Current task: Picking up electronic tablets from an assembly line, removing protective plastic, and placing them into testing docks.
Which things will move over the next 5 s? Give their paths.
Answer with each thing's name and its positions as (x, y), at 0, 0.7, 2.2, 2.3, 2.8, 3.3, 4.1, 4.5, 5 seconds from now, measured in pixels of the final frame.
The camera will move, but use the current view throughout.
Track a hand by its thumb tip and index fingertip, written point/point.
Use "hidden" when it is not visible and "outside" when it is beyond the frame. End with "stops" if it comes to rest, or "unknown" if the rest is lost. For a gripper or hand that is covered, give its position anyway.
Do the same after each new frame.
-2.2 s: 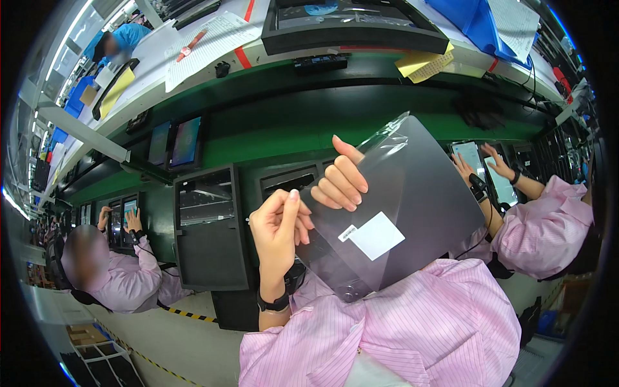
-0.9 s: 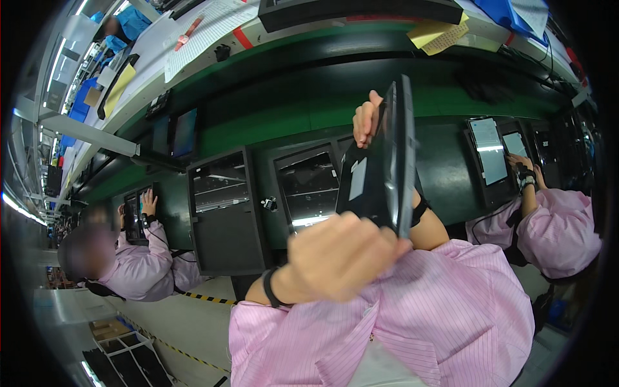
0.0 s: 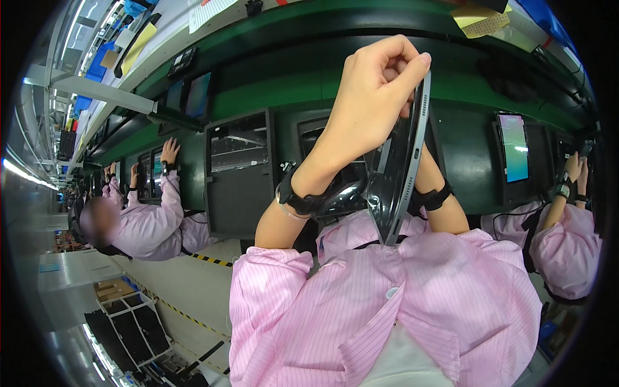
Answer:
grey tablet with clear protective film: (408, 160) (409, 134) (331, 108) (338, 102) (303, 134) (277, 133) (369, 95) (305, 129) (297, 131)
left hand: (429, 61)/(421, 80) (416, 111)/(404, 73) (237, 24)/(259, 46) (239, 22)/(261, 40) (218, 39)/(236, 46) (193, 61)/(199, 64) outside/(283, 7) (206, 44)/(221, 44) (214, 76)/(213, 66)
right hand: (411, 70)/(387, 94) (447, 66)/(430, 91) (363, 68)/(361, 71) (367, 66)/(364, 69) (358, 46)/(354, 50) (327, 34)/(327, 42) (327, 61)/(323, 66) (335, 30)/(330, 36) (322, 20)/(322, 29)

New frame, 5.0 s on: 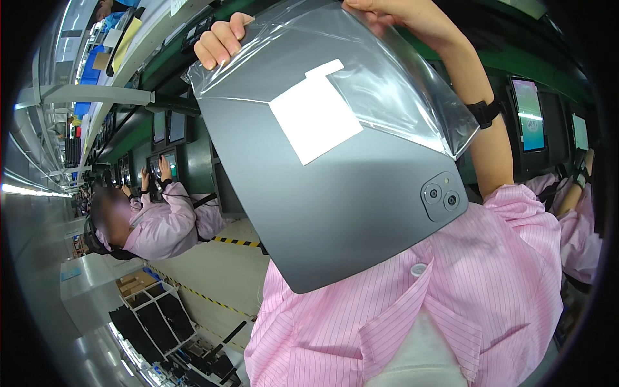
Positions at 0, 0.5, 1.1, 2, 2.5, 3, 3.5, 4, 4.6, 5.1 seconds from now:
grey tablet with clear protective film: (329, 145) (324, 138) (313, 116) (313, 92) (349, 46) (381, 120) (403, 128) (436, 120) (415, 119) (413, 122)
left hand: (214, 81)/(210, 69) (207, 74)/(213, 63) (198, 109)/(208, 100) (223, 99)/(229, 97) (244, 72)/(256, 63) (300, 165)/(309, 132) (359, 120)/(365, 113) (334, 152)/(322, 144) (356, 177)/(327, 150) (316, 169)/(307, 170)
right hand: outside/(351, 11) outside (425, 82)/(406, 80) (437, 61)/(426, 42) (406, 69)/(409, 34) (464, 45)/(444, 51) (449, 151)/(444, 126) (461, 91)/(457, 97) (436, 115)/(444, 95) (456, 117)/(461, 111)

